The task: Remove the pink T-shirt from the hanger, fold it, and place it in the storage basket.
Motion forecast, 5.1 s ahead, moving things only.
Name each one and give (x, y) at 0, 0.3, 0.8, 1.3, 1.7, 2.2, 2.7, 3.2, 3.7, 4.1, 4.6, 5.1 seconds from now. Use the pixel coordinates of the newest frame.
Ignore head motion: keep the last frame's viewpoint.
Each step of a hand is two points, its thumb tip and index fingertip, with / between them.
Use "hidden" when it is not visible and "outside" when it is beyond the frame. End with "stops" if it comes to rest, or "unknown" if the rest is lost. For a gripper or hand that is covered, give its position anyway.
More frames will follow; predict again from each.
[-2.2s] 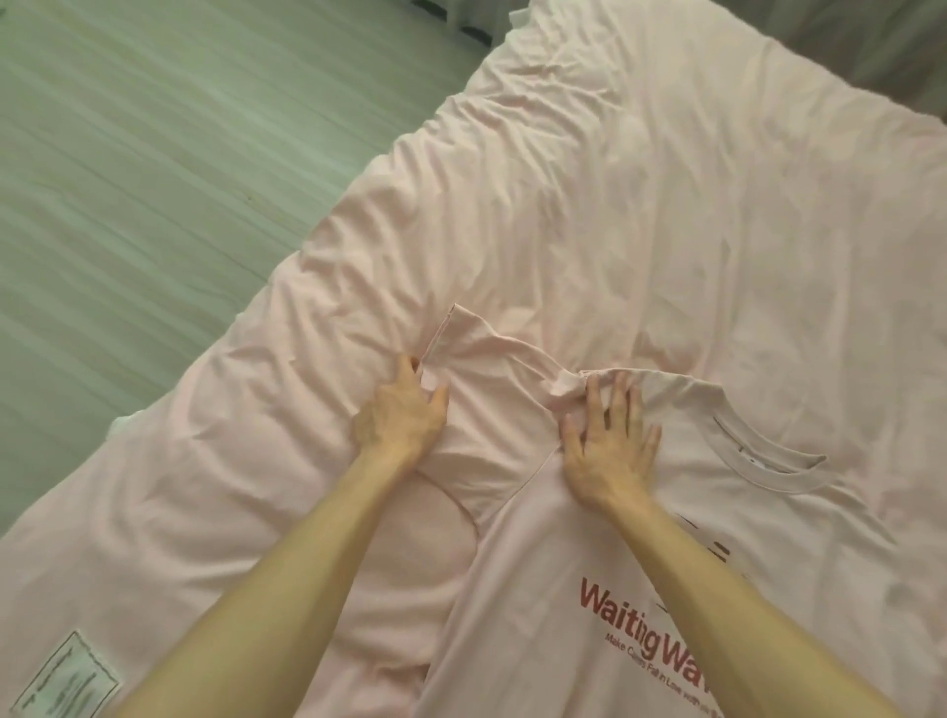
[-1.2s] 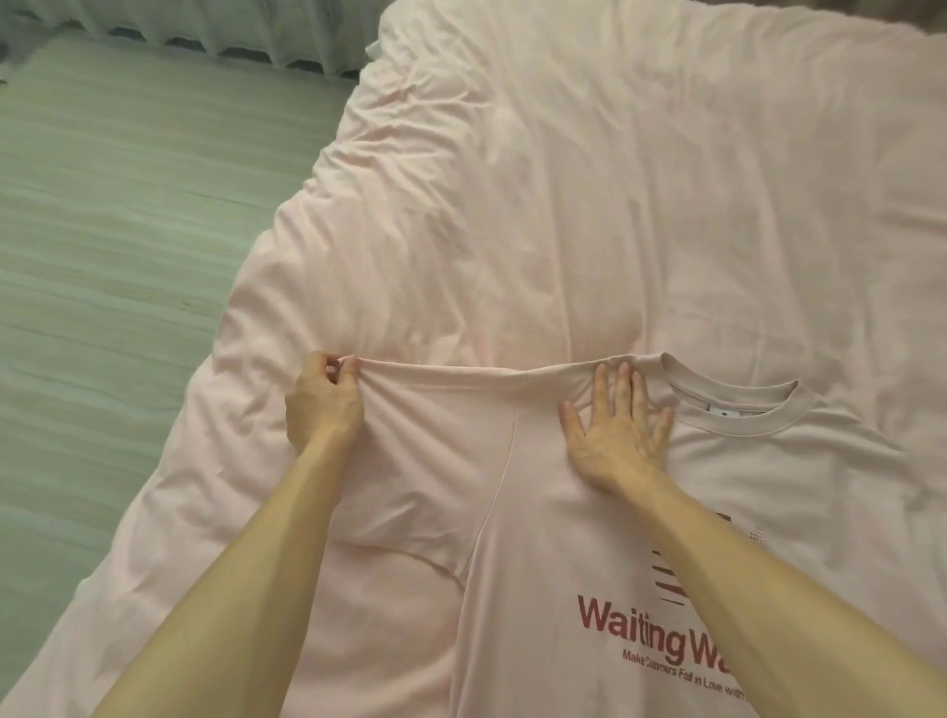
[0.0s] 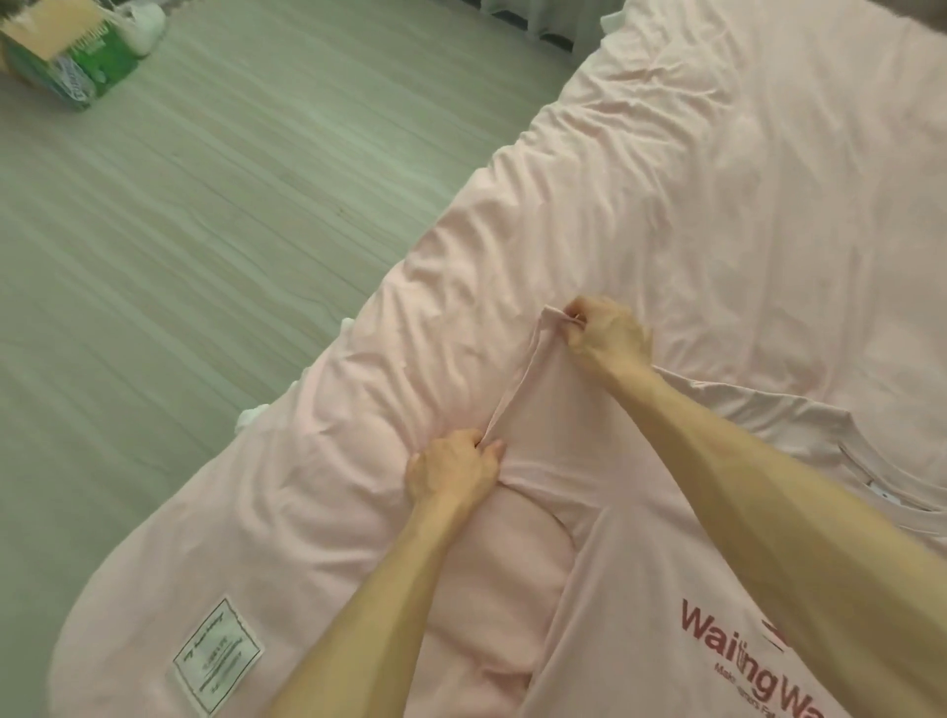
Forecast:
pink T-shirt: (710, 607) (709, 629) outside outside outside outside outside outside outside outside outside outside
left hand: (496, 434)/(480, 447) (491, 434)/(479, 444) (762, 666)/(730, 647) (670, 538)/(627, 507) (611, 529)/(595, 534) (612, 557)/(584, 537) (853, 697)/(804, 592) outside outside outside outside outside
right hand: (562, 316)/(563, 317) (560, 319)/(555, 322) (885, 519)/(854, 511) (762, 464)/(770, 467) (684, 400)/(705, 418) (756, 461)/(764, 474) outside outside outside outside outside outside

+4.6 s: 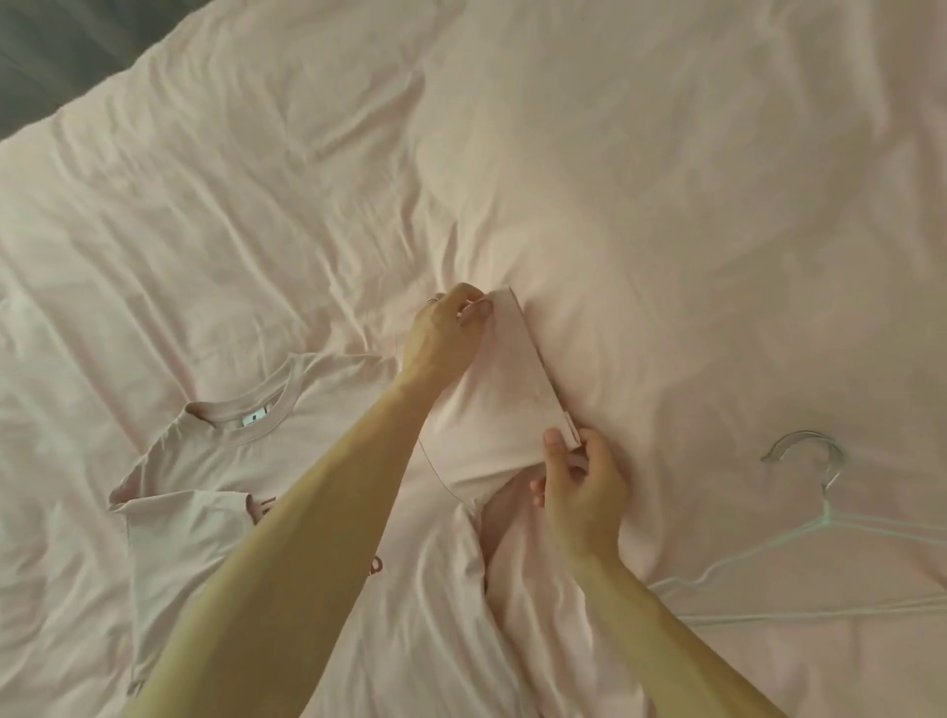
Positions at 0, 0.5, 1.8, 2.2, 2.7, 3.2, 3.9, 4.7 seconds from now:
pink T-shirt: (333, 607) (331, 624) (314, 659) (320, 642) (318, 623) (332, 660) (314, 712) outside
left hand: (483, 302)/(484, 305) (472, 303)/(478, 308) (292, 521)/(300, 526) (383, 393)/(358, 390) (377, 356)/(381, 379) (355, 528)/(339, 491) outside outside
right hand: (555, 428)/(554, 451) (532, 461)/(566, 446) (439, 515)/(440, 513) (444, 502)/(446, 515) (464, 508)/(457, 514) (428, 552)/(429, 494) outside/(533, 708) outside

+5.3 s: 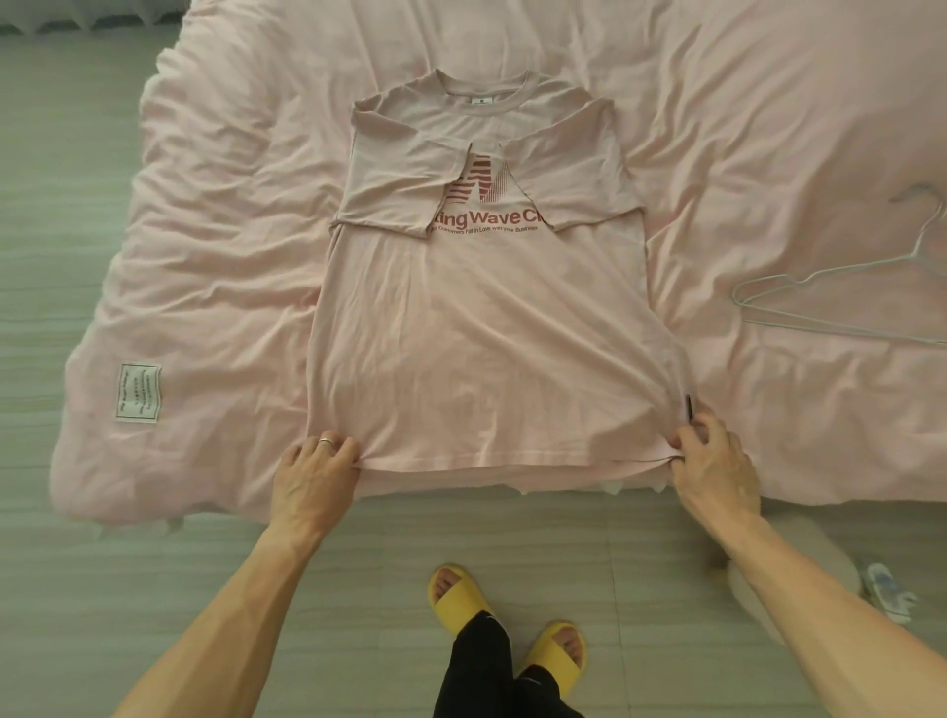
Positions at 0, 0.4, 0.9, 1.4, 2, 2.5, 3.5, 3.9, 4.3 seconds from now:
left hand: (338, 486)/(339, 474) (326, 495)/(332, 480) (333, 485)/(336, 479) (344, 477)/(342, 459) (301, 433)/(300, 452) (314, 461)/(310, 465) (331, 491)/(354, 479) (318, 491)/(320, 466) (314, 468)/(304, 474)
right hand: (682, 466)/(683, 450) (648, 468)/(674, 440) (671, 462)/(668, 451) (679, 456)/(689, 448) (720, 433)/(737, 448) (653, 479)/(677, 444) (570, 521)/(554, 500) (495, 480)/(500, 467) (446, 457)/(444, 422)

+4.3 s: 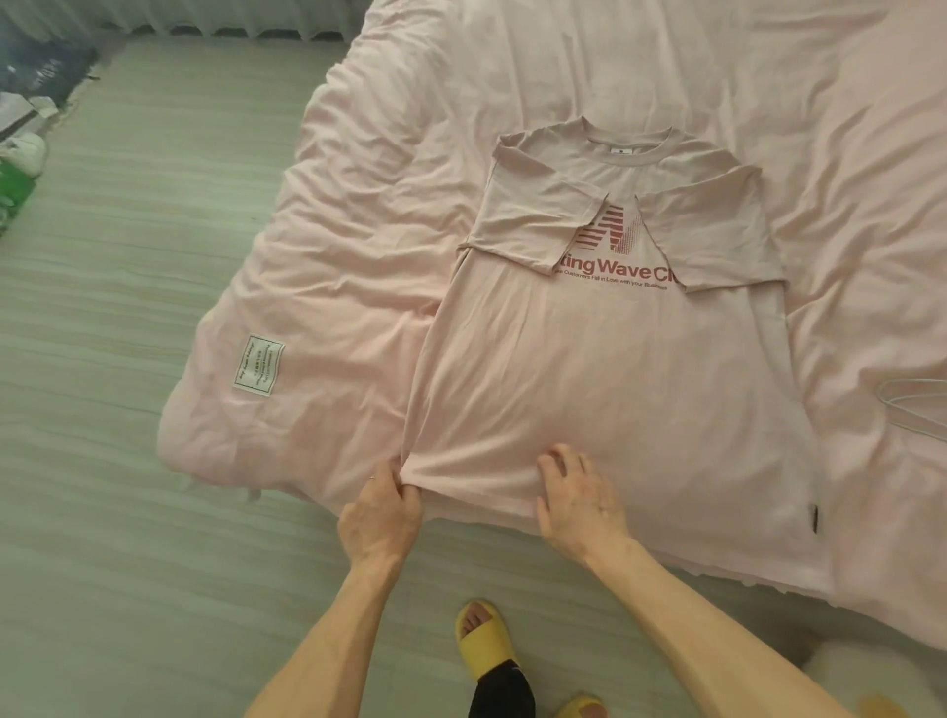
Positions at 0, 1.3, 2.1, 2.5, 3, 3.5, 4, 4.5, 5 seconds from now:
pink T-shirt: (614, 340) (606, 336) (624, 313) (653, 246) (625, 217) (621, 208) (615, 218) (616, 207) (615, 200)
left hand: (407, 477)/(396, 480) (424, 486)/(427, 456) (433, 400)/(411, 419) (442, 237)/(441, 225) (480, 184)/(490, 164) (481, 123)/(474, 148) (496, 112)/(488, 129) (481, 107)/(478, 132) (590, 205)/(584, 174)
right hand: (540, 496)/(541, 458) (546, 536)/(532, 475) (836, 452)/(830, 473) (889, 300)/(895, 284) (808, 207)/(806, 203) (804, 144)/(799, 168) (778, 137)/(783, 158) (794, 124)/(795, 140) (649, 199)/(667, 181)

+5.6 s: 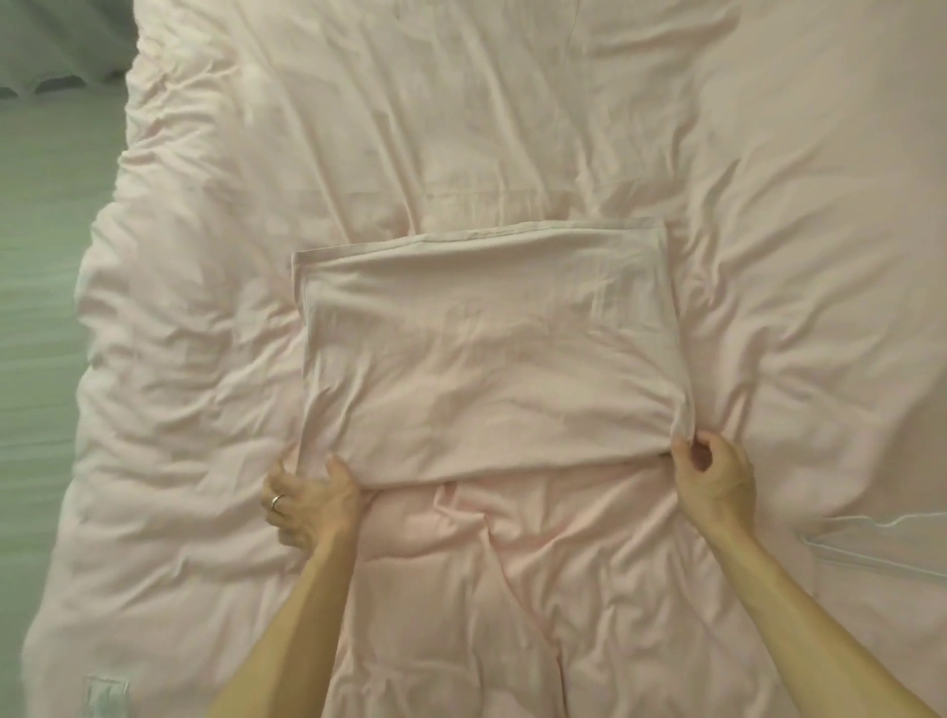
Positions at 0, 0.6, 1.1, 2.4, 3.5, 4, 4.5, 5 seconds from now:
pink T-shirt: (491, 352) (488, 376) (491, 374) (491, 386) (479, 384) (483, 379) (514, 374) (511, 374)
left hand: (334, 459)/(289, 463) (283, 497)/(283, 504) (276, 480)/(282, 494) (384, 315)/(362, 281) (469, 444)/(456, 402) (607, 528)/(615, 456) (604, 497)/(611, 482) (675, 468)/(671, 433)
right hand: (674, 442)/(690, 446) (719, 470)/(706, 473) (739, 456)/(735, 463) (579, 294)/(588, 267) (577, 455)/(591, 420) (669, 475)/(691, 478) (709, 477)/(725, 484) (675, 359)/(674, 364)

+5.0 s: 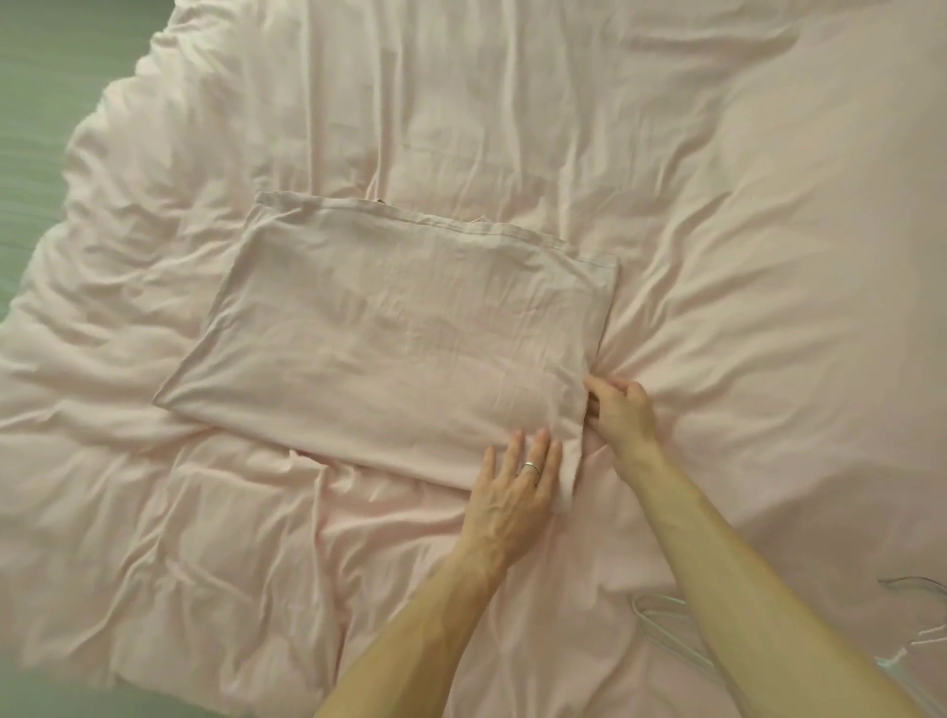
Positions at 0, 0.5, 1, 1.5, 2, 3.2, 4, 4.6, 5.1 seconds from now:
pink T-shirt: (407, 340) (401, 331) (367, 322) (267, 319) (248, 322) (293, 321) (270, 437) (227, 407) (278, 366)
left hand: (533, 487)/(549, 453) (535, 452)/(529, 442) (404, 402)/(404, 426) (199, 395)/(204, 419) (142, 391)/(170, 424) (206, 367)/(207, 380) (152, 541)/(159, 529) (106, 456)/(138, 450) (198, 318)/(219, 326)
right hand: (576, 379)/(586, 387) (542, 316)/(550, 328) (546, 294)/(566, 307) (310, 226)/(319, 227) (235, 232)/(263, 241) (321, 425)/(346, 442) (341, 569)/(333, 586) (341, 471)/(332, 463) (377, 330)/(376, 350)

